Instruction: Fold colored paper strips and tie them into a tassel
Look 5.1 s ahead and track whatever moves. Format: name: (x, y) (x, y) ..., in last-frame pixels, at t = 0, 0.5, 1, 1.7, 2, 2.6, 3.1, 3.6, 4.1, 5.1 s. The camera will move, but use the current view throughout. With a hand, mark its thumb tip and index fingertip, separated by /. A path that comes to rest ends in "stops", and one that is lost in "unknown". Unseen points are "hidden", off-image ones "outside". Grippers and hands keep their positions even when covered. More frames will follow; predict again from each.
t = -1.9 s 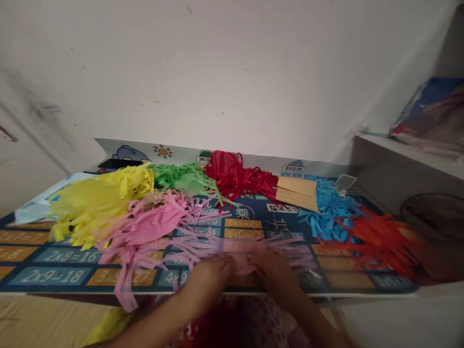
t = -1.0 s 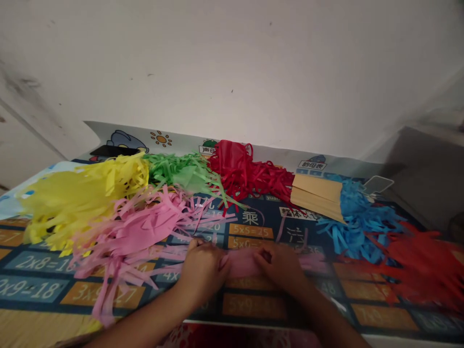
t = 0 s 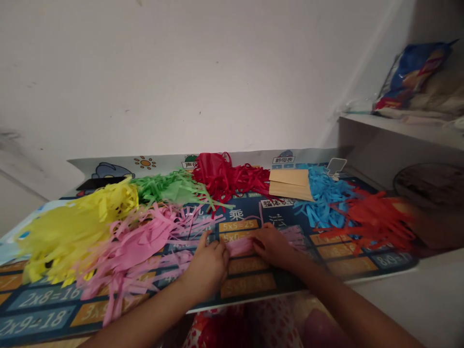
pink fringed paper sheet: (240, 247) (233, 247) (232, 250) (232, 245) (231, 247) (231, 247) (232, 246) (230, 247) (233, 243) outside
left hand: (226, 264)/(227, 259) (217, 254)/(221, 256) (217, 248)/(210, 260) (224, 248)/(223, 252) (216, 251)/(217, 254) (213, 248)/(213, 251) (227, 250)/(223, 254) (214, 246)/(214, 249) (225, 244)/(228, 248) (226, 333)/(233, 335)
right hand: (255, 243)/(247, 241) (246, 244)/(247, 247) (244, 240)/(252, 244) (239, 246)/(240, 241) (248, 246)/(249, 246) (249, 241)/(252, 241) (239, 243)/(242, 244) (245, 242)/(248, 244) (237, 243)/(241, 246) (238, 339)/outside

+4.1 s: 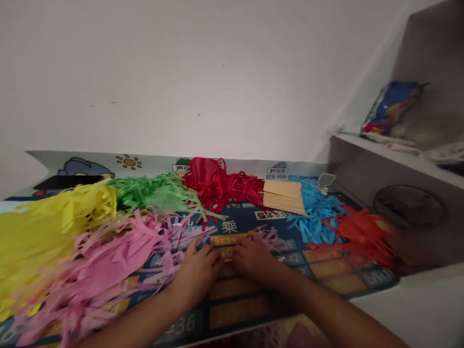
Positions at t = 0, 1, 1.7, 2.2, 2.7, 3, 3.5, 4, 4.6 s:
pink fringed paper sheet: (227, 260) outside outside (243, 338) outside outside outside outside (239, 344)
left hand: (218, 261)/(221, 266) outside outside outside unknown
right hand: (231, 259)/(235, 263) outside outside outside (285, 217)/(279, 215) (286, 217)/(282, 217) (293, 229)/(289, 225) (301, 239)/(299, 239) (248, 337)/(251, 337)

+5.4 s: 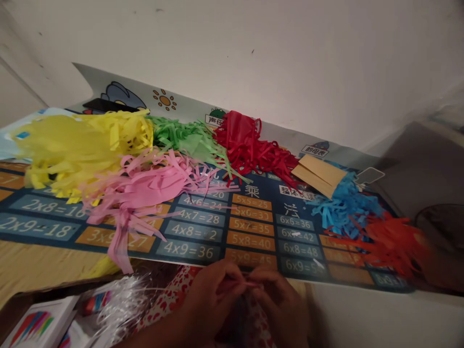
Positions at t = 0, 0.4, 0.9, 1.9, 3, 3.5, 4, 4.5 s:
pink fringed paper sheet: (244, 285) (244, 294) (246, 303) (252, 303) (242, 315) (250, 310) hidden hidden
thin pale pink ribbon: hidden hidden hidden hidden hidden (320, 333) (305, 318) hidden
left hand: (240, 282)/(242, 285) (241, 291)/(242, 294) (244, 303)/(246, 306) (246, 303)/(258, 311) (242, 316)/(241, 321) (262, 314)/(256, 327) unknown
right hand: (251, 286)/(252, 283) (262, 290)/(260, 298) (257, 300)/(253, 309) (265, 308)/(256, 305) (271, 312)/(267, 316) outside outside (363, 328)/(359, 336)

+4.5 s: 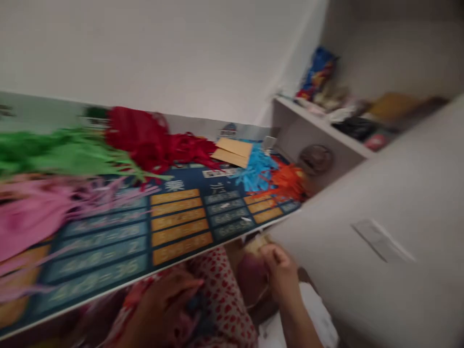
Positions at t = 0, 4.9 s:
left hand: (191, 292)/(191, 292) (28, 148)/(22, 159)

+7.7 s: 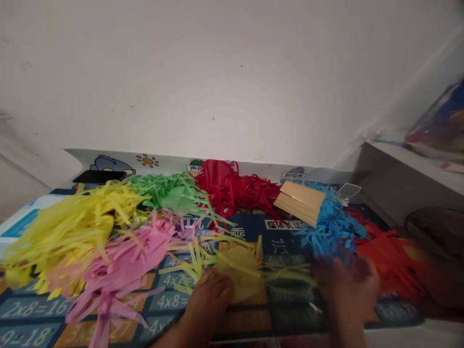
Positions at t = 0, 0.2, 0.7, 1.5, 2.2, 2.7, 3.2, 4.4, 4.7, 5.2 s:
yellow fringed paper sheet: (239, 272) (238, 270) (238, 278) (221, 286) (223, 278) (233, 272) (227, 273) (222, 268) (223, 268) (225, 265)
left hand: (233, 286)/(237, 291) (238, 288)/(238, 295) (211, 276)/(224, 275) (198, 307)/(211, 300) (204, 272)/(203, 280) (209, 280)/(211, 282) (212, 281)/(211, 286) (205, 265)/(200, 278) (203, 266)/(203, 269) (213, 272)/(215, 270)
right hand: (318, 258)/(318, 248) (255, 288)/(253, 269) (258, 286)/(246, 279) (243, 290)/(237, 295) (236, 265)/(237, 270) (248, 257)/(247, 254) (244, 284)/(238, 276) (238, 261)/(243, 265) (240, 260)/(243, 260) (233, 262)/(235, 264)

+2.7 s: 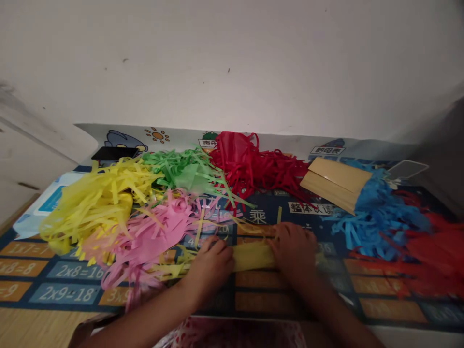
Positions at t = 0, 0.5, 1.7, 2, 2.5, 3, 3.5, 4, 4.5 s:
yellow fringed paper sheet: (252, 256) (246, 257) (240, 251) (241, 250) (243, 249) (244, 248) (245, 247) (247, 246) (249, 247)
left hand: (227, 261)/(229, 264) (230, 264)/(229, 268) (222, 248)/(218, 259) (221, 248)/(221, 251) (232, 256)/(233, 254) (226, 254)/(229, 257) (226, 247)/(227, 251) (239, 249)/(242, 252) (231, 247)/(232, 251)
right hand: (268, 243)/(267, 239) (264, 269)/(257, 261) (257, 244)/(262, 249) (259, 243)/(263, 244) (252, 246)/(255, 248) (264, 244)/(265, 245) (265, 240)/(267, 241) (253, 243)/(255, 245) (265, 244)/(268, 245)

